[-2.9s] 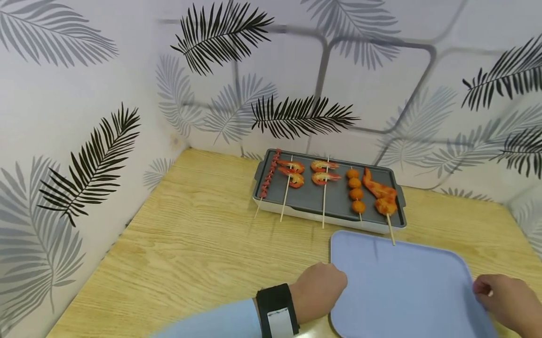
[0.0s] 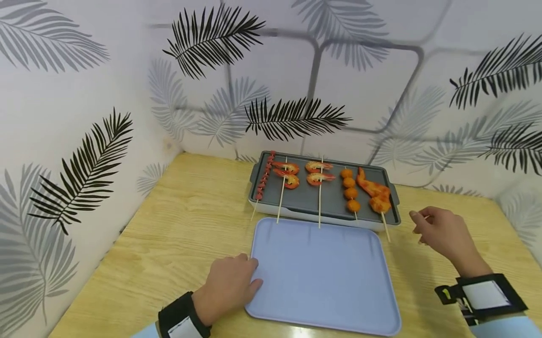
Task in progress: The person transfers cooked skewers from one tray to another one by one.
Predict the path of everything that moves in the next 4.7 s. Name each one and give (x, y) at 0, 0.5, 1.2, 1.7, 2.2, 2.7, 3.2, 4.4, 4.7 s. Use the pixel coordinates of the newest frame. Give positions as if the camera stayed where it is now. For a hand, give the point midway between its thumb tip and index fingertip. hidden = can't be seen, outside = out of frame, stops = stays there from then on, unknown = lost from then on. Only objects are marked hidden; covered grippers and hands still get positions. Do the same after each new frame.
chicken wing skewer: (378, 193) (378, 193) (378, 193) (377, 195) (377, 194) (379, 193) (388, 198) (390, 259) (388, 267)
right hand: (400, 214) (388, 213) (384, 206) (374, 215) (375, 215) (377, 214) (386, 222) (391, 291) (387, 297)

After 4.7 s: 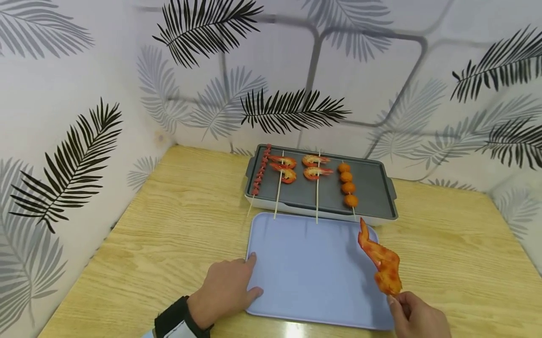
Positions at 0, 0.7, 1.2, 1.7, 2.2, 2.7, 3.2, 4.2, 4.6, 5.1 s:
chicken wing skewer: (384, 262) (376, 266) stops
right hand: (384, 291) (377, 294) (373, 294) (370, 296) (384, 273) (362, 216) (356, 214) (349, 207) (352, 209) (357, 208)

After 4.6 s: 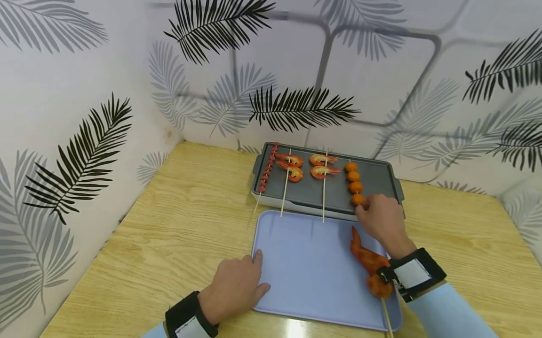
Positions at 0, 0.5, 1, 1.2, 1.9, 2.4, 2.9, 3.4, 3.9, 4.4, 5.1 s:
orange meatball skewer: (355, 183) (358, 182) (373, 185) (378, 194) (383, 235) (377, 254) (375, 260) (368, 264) (364, 263) (363, 258) (381, 255)
right hand: (359, 209) (364, 207) (372, 212) (375, 224) (377, 274) (372, 294) (363, 299) (358, 301) (352, 299) (347, 299) (349, 293)

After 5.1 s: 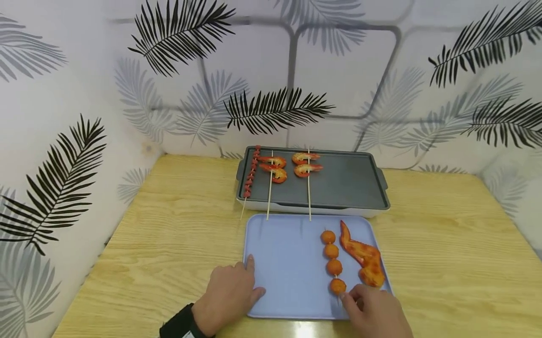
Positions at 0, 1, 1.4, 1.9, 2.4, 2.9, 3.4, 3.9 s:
shrimp skewer: (307, 170) (307, 170) (307, 170) (308, 168) (308, 168) (305, 166) (308, 171) (309, 190)
right hand: (339, 288) (313, 213) (308, 214) (307, 209) (310, 210) (307, 209) (313, 222) (315, 255)

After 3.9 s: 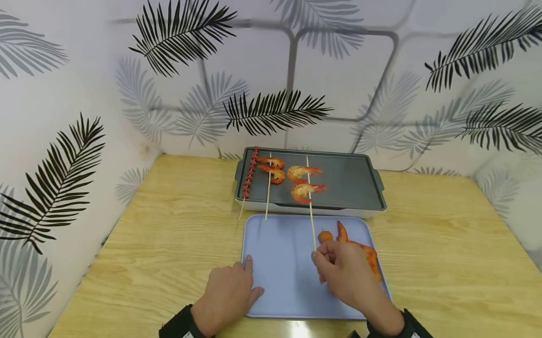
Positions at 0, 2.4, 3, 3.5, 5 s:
shrimp skewer: (308, 191) (309, 246) stops
left hand: (258, 266) (257, 266) (257, 266) (257, 266) (256, 255)
right hand: (314, 255) (314, 303) (308, 303) unknown

